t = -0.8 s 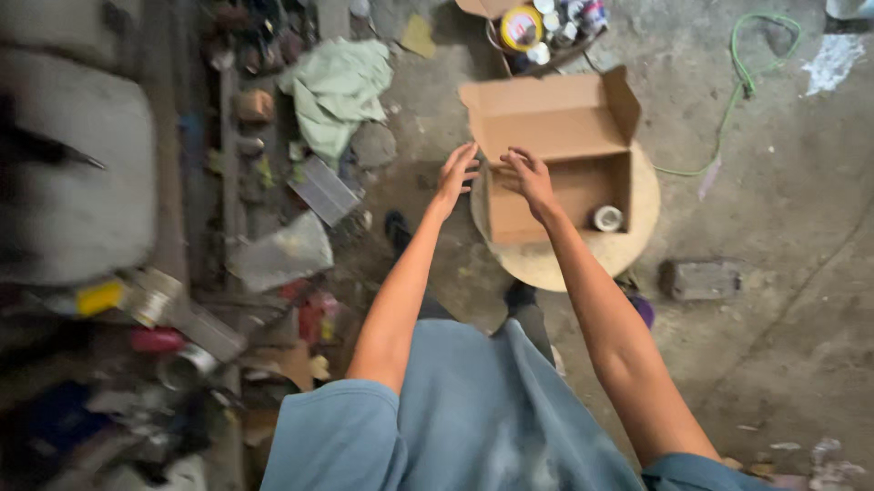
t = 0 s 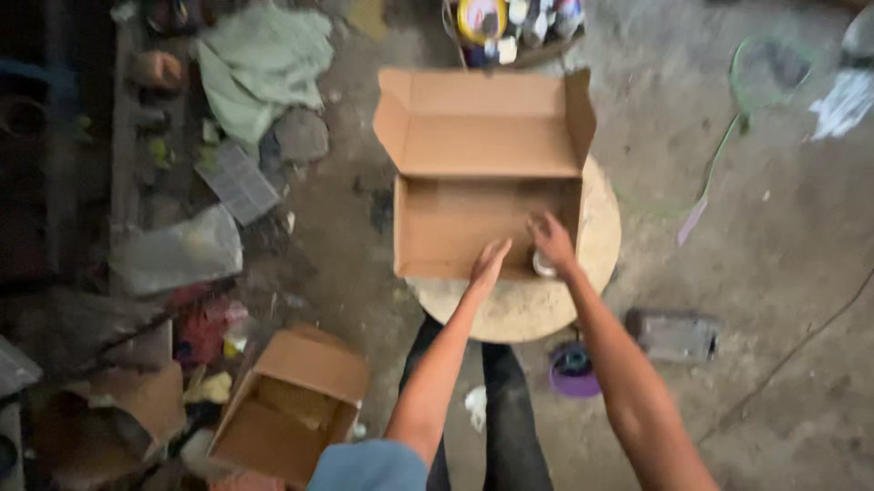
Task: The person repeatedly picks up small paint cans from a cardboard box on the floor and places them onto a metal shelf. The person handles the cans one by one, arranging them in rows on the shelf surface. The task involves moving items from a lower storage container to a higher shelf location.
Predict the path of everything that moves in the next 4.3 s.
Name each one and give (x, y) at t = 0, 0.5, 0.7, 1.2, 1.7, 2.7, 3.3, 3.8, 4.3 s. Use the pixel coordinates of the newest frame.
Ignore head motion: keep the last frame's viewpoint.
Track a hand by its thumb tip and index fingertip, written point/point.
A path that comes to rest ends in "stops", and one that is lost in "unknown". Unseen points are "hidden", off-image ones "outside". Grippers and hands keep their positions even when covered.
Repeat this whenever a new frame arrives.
small dark paint can with white lid: (545, 265) (528, 274) (529, 279) (531, 290) (541, 290) (253, 382) outside outside hidden
left hand: (509, 242)/(502, 240) (520, 244)/(509, 250) (522, 248)/(522, 253) (503, 252)/(526, 269) (521, 246)/(540, 261) (217, 188)/(308, 198) outside outside unknown
right hand: (528, 225)/(532, 214) (524, 276)/(528, 253) (513, 278)/(525, 259) (533, 266)/(528, 256) (536, 250)/(523, 252) (279, 193)/(329, 213) outside outside unknown

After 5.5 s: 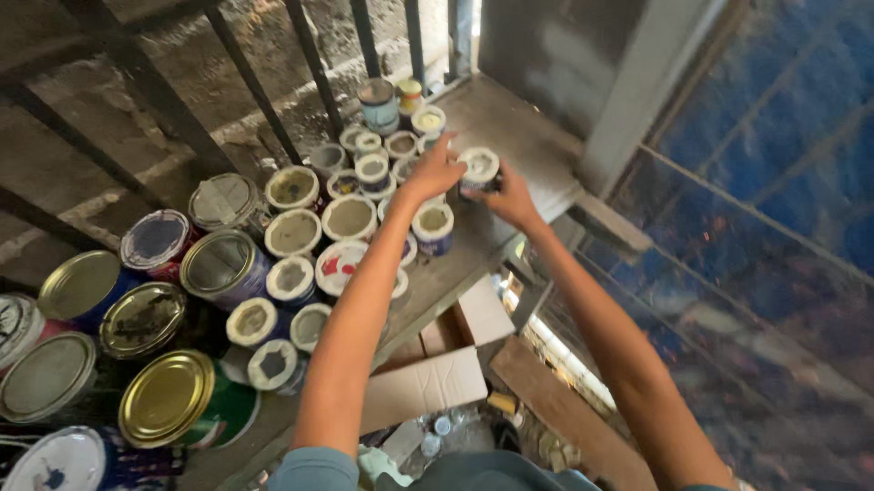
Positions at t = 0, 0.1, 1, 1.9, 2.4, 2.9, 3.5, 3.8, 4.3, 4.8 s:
small dark paint can with white lid: (477, 172) (471, 173) (458, 175) (429, 200) (408, 218) hidden hidden hidden hidden hidden
left hand: (463, 167)/(452, 133) (459, 168)/(447, 137) (455, 173)/(448, 161) (438, 375)/(435, 345) (419, 459)/(399, 407) outside outside outside outside outside
right hand: (466, 193)/(477, 160) (460, 195)/(468, 164) (466, 207)/(458, 168) (480, 355)/(488, 334) (464, 485)/(486, 455) outside outside outside outside outside

